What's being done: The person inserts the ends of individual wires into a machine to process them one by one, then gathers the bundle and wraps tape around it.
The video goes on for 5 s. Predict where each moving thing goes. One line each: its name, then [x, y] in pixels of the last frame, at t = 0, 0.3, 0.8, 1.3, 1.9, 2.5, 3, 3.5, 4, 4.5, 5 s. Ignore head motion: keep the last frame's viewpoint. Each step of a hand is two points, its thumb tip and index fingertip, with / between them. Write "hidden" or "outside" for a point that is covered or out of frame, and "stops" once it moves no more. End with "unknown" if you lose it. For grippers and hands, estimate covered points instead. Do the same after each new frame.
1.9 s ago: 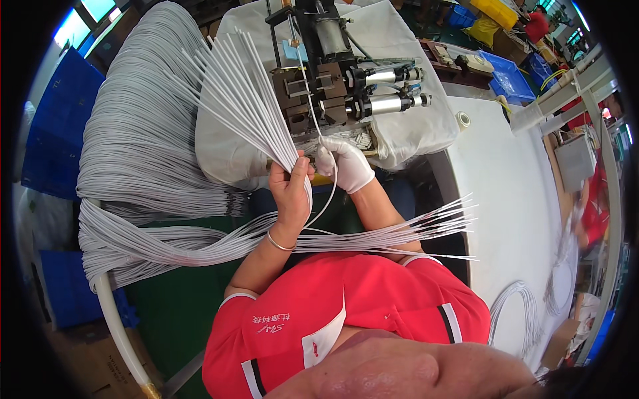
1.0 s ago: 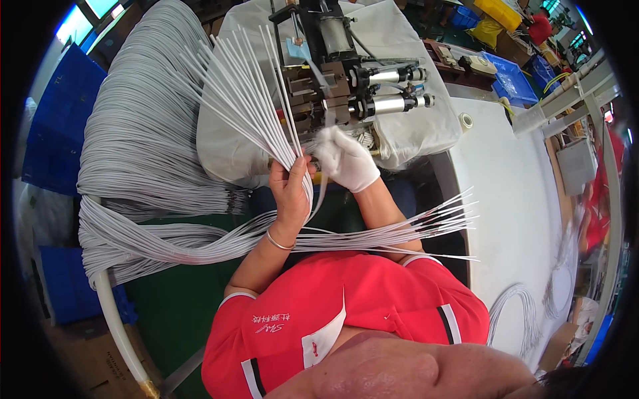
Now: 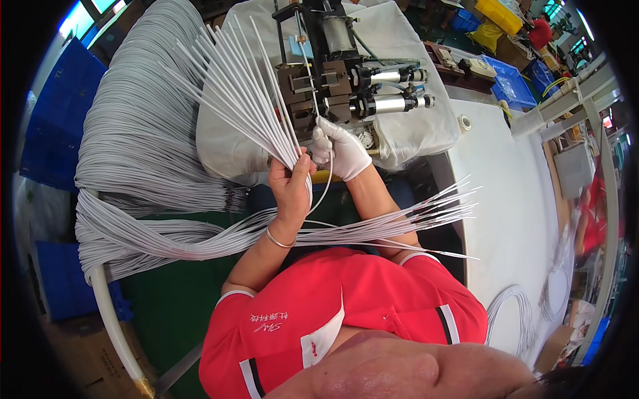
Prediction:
white wire: hidden hidden hidden hidden hidden hidden hidden hidden [306, 140] [321, 135] [321, 131]
right hand: [324, 118]/[320, 133] [325, 118]/[318, 132] [314, 134]/[308, 142] [325, 125]/[321, 138] [323, 120]/[319, 136] [314, 136]/[310, 141] [324, 126]/[323, 139] [326, 124]/[322, 135] [313, 137]/[306, 140] [327, 132]/[321, 145] [326, 128]/[323, 142]

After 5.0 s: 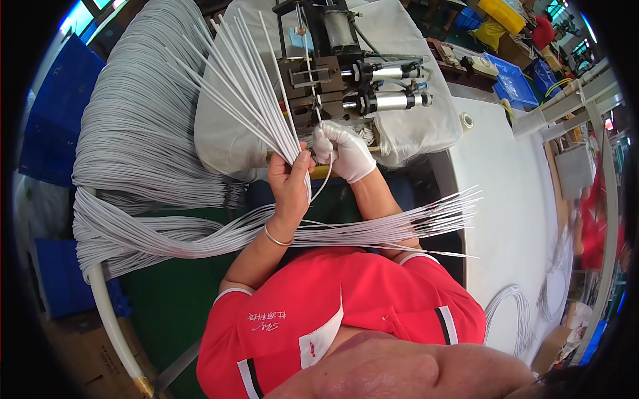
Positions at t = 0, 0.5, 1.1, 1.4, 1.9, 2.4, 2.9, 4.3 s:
white wire: [321, 128] [353, 191] hidden hidden hidden hidden hidden hidden
white wire: hidden [300, 124] [321, 129] [321, 124] [322, 125] hidden hidden hidden

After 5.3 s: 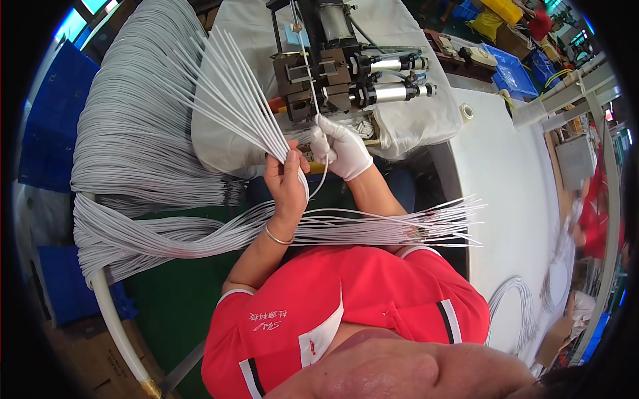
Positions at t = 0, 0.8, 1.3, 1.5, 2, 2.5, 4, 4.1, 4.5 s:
white wire: hidden hidden [319, 123] [322, 124] [321, 119] [354, 191] hidden hidden hidden
white wire: hidden hidden hidden hidden hidden [295, 122] [335, 121] [332, 123] hidden
right hand: [324, 116]/[317, 134] [327, 110]/[314, 127] [319, 120]/[316, 131] [325, 118]/[322, 131] [325, 112]/[321, 125] [327, 124]/[319, 130] [327, 119]/[313, 132] [325, 118]/[312, 131] [334, 168]/[334, 169]

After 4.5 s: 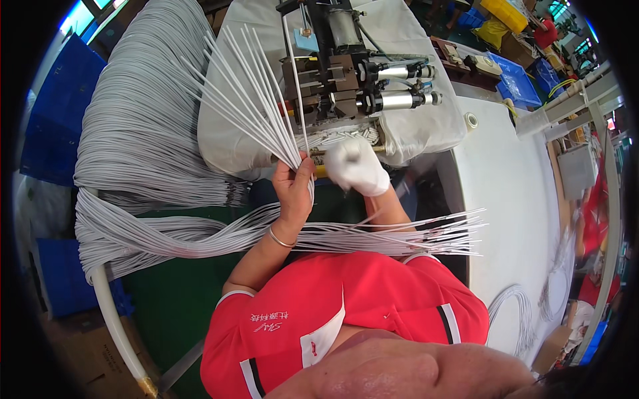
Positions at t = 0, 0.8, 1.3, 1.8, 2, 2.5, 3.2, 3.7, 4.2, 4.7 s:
white wire: [304, 125] [325, 125] [325, 125] hidden hidden hidden hidden hidden hidden hidden
white wire: hidden hidden hidden [319, 130] [325, 126] [329, 121] [324, 122] hidden hidden hidden
left hand: [308, 161]/[306, 156] [299, 155]/[302, 144] [302, 154]/[303, 146] [312, 161]/[311, 154] [304, 156]/[305, 148] [301, 154]/[302, 142] [300, 153]/[301, 142] [308, 158]/[307, 151] [297, 154]/[299, 142] [299, 153]/[299, 144]
right hand: [340, 172]/[340, 174] [328, 119]/[325, 132] [328, 119]/[323, 131] [316, 131]/[311, 135] [329, 121]/[322, 128] [332, 114]/[332, 129] [329, 114]/[322, 126] [319, 126]/[314, 138] [330, 123]/[327, 136] [329, 123]/[324, 137]

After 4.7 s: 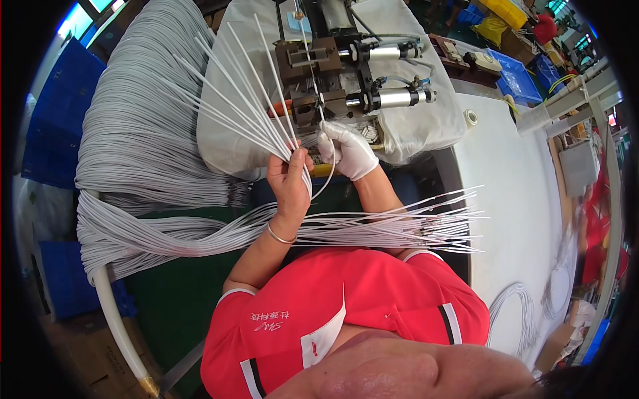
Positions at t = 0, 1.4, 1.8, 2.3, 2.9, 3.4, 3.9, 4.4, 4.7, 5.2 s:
white wire: hidden hidden [303, 116] [326, 127] [325, 121] [324, 125] hidden hidden hidden hidden
right hand: [328, 121]/[323, 135] [330, 115]/[328, 131] [351, 131]/[338, 140] [330, 121]/[325, 131] [329, 116]/[326, 129] [329, 117]/[321, 127] [321, 124]/[316, 134] [330, 122]/[329, 137] [331, 123]/[331, 140] [331, 122]/[327, 134]

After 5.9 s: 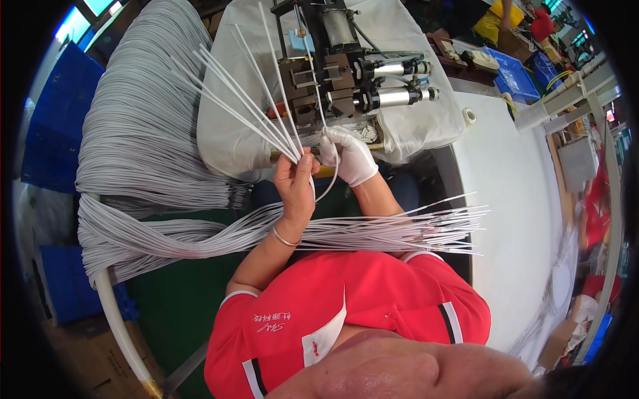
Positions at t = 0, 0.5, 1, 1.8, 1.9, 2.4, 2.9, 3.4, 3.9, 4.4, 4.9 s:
bundle of white wires: [279, 133] [278, 131] [278, 132] [273, 130] [272, 131] [265, 139] [274, 124] [289, 134] [271, 135] [274, 131] [280, 135]
white wire: [326, 133] [327, 130] [348, 190] hidden hidden hidden hidden hidden hidden hidden hidden
white wire: hidden hidden [300, 125] [327, 127] [325, 126] [324, 141] hidden hidden hidden hidden hidden
left hand: [306, 157]/[308, 151] [305, 155]/[306, 147] [305, 156]/[306, 148] [298, 157]/[300, 140] [298, 157]/[299, 139] [298, 157]/[296, 139] [302, 149]/[304, 142] [312, 159]/[313, 149] [294, 156]/[298, 140] [297, 155]/[300, 137] [308, 158]/[304, 154]

